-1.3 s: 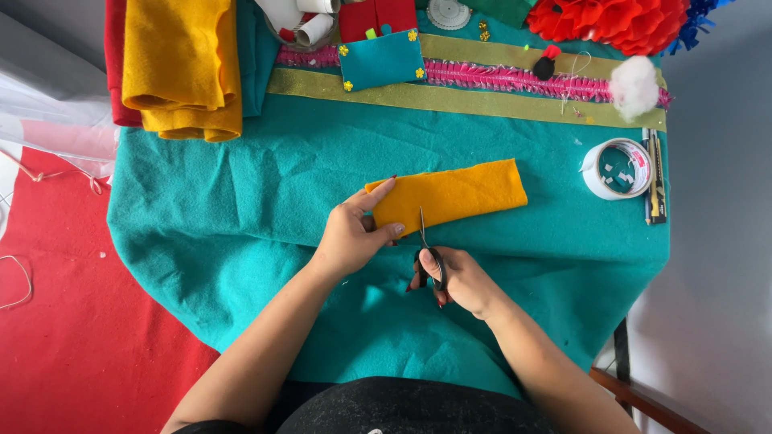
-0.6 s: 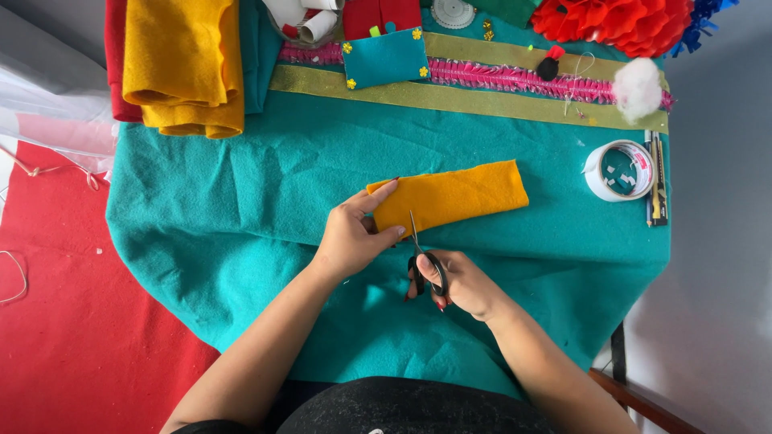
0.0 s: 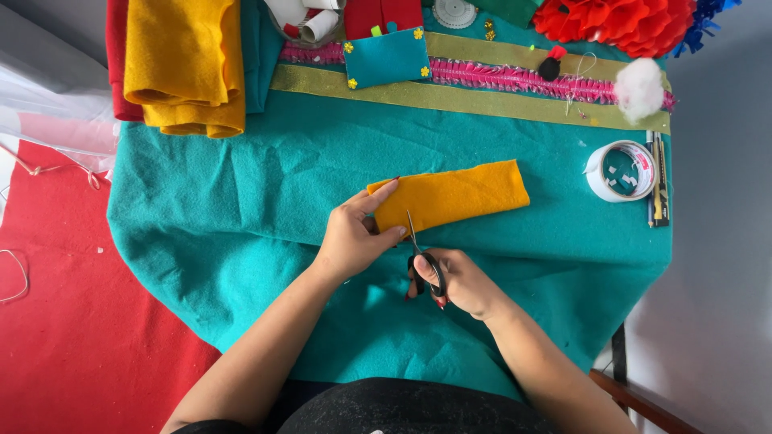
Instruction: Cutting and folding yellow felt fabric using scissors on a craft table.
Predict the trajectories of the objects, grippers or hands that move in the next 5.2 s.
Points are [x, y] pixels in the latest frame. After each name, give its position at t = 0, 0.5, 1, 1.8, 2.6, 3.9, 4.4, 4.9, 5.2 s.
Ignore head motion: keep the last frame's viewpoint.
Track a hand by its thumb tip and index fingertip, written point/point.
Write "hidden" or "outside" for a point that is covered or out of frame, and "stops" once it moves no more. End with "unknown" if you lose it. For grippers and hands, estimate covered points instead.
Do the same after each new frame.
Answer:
black-handled scissors: [419, 254] [418, 255] [416, 254] [416, 255] [417, 253] [413, 242] [409, 236] [405, 226] [405, 225]
long folded yellow felt strip: [451, 195] [450, 194] [449, 195] [448, 198] [449, 197] [444, 196] [438, 190] [435, 182] [435, 181]
left hand: [402, 235]/[394, 181] [401, 235]/[392, 180] [402, 235]/[391, 181] [402, 238]/[392, 183] [404, 240]/[392, 186] [401, 244]/[384, 189] [400, 241]/[379, 188] [397, 239]/[372, 191] [395, 238]/[368, 188]
right hand: [406, 252]/[426, 287] [406, 255]/[421, 289] [407, 258]/[414, 286] [403, 260]/[411, 286] [404, 258]/[408, 281] [398, 244]/[411, 271] [396, 241]/[411, 263] [391, 228]/[407, 251] [388, 228]/[403, 250]

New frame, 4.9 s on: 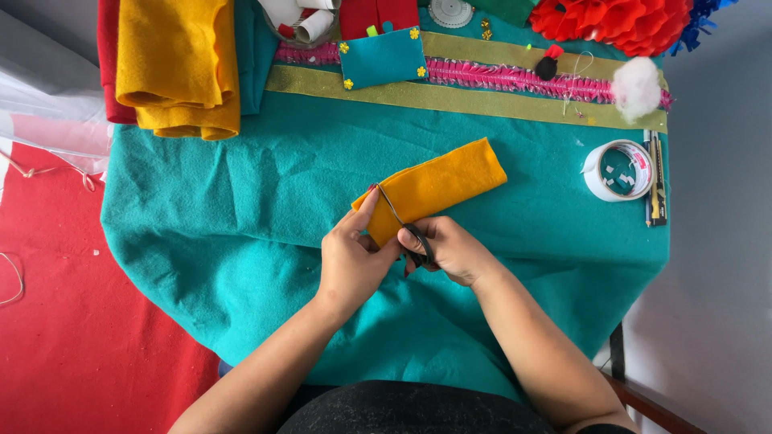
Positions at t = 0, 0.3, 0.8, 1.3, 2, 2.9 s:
black-handled scissors: [405, 228] [405, 227] [404, 227] [562, 155] [525, 175] [525, 175]
small yellow felt piece: hidden hidden [376, 220] [380, 210] [439, 198] [463, 215]
left hand: [397, 241]/[372, 193] [396, 240]/[368, 190] [394, 240]/[366, 188] [388, 214]/[388, 174] [422, 209]/[419, 161] [465, 254]/[469, 224]
right hand: [391, 231]/[408, 253] [388, 231]/[404, 251] [389, 236]/[404, 253] [538, 176]/[568, 169] [457, 218]/[452, 208] [496, 220]/[494, 215]

